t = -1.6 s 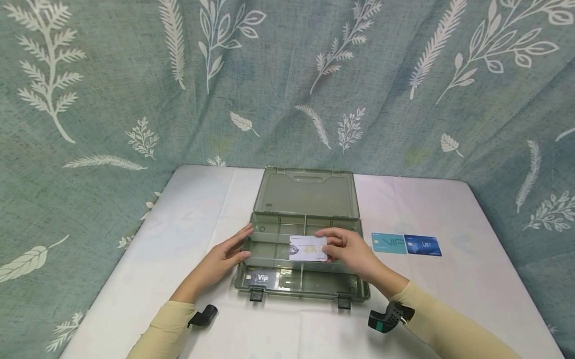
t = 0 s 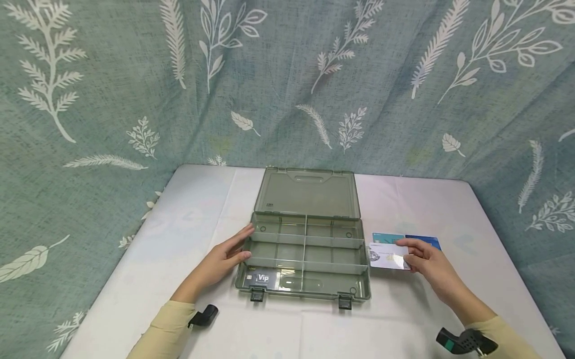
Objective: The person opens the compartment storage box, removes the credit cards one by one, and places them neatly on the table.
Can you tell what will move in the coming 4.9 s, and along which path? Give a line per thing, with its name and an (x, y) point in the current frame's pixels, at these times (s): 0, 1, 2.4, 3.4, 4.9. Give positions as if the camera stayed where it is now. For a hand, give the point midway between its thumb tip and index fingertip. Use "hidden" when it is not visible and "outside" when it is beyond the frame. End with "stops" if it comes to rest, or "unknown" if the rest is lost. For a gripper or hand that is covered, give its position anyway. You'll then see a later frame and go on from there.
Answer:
right hand: (388, 248) (393, 258) (389, 261) (377, 256) (323, 262)

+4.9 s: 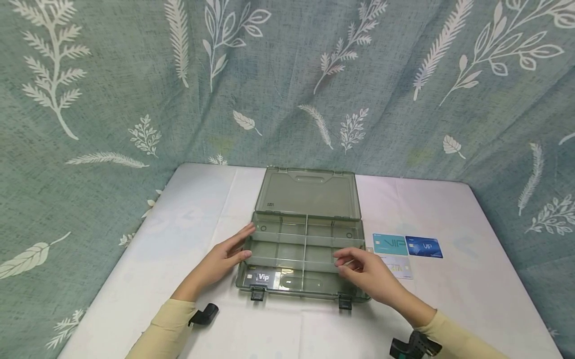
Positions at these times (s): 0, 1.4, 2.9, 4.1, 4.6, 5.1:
black VIP card: (261, 277) (261, 277) (260, 277) (254, 270) stops
right hand: (325, 262) (277, 262) (264, 265) (253, 257) (243, 264) (246, 266)

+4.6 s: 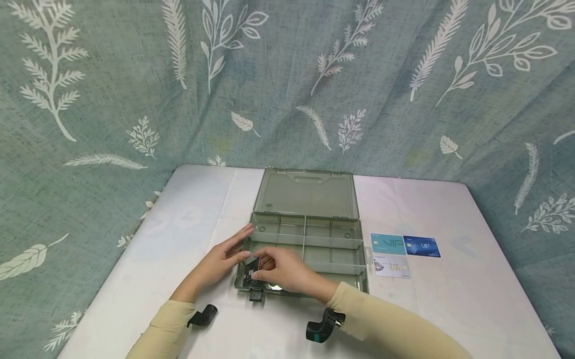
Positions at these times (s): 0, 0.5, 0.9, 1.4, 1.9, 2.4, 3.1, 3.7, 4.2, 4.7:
black VIP card: (252, 269) (253, 270) (255, 271) (261, 272) (273, 270) (292, 270) (332, 270) (373, 267) (399, 268) (422, 268)
right hand: (242, 264) (244, 267) (248, 266) (258, 264) (270, 262) (292, 260) (331, 259) (372, 257) (399, 258) (423, 260)

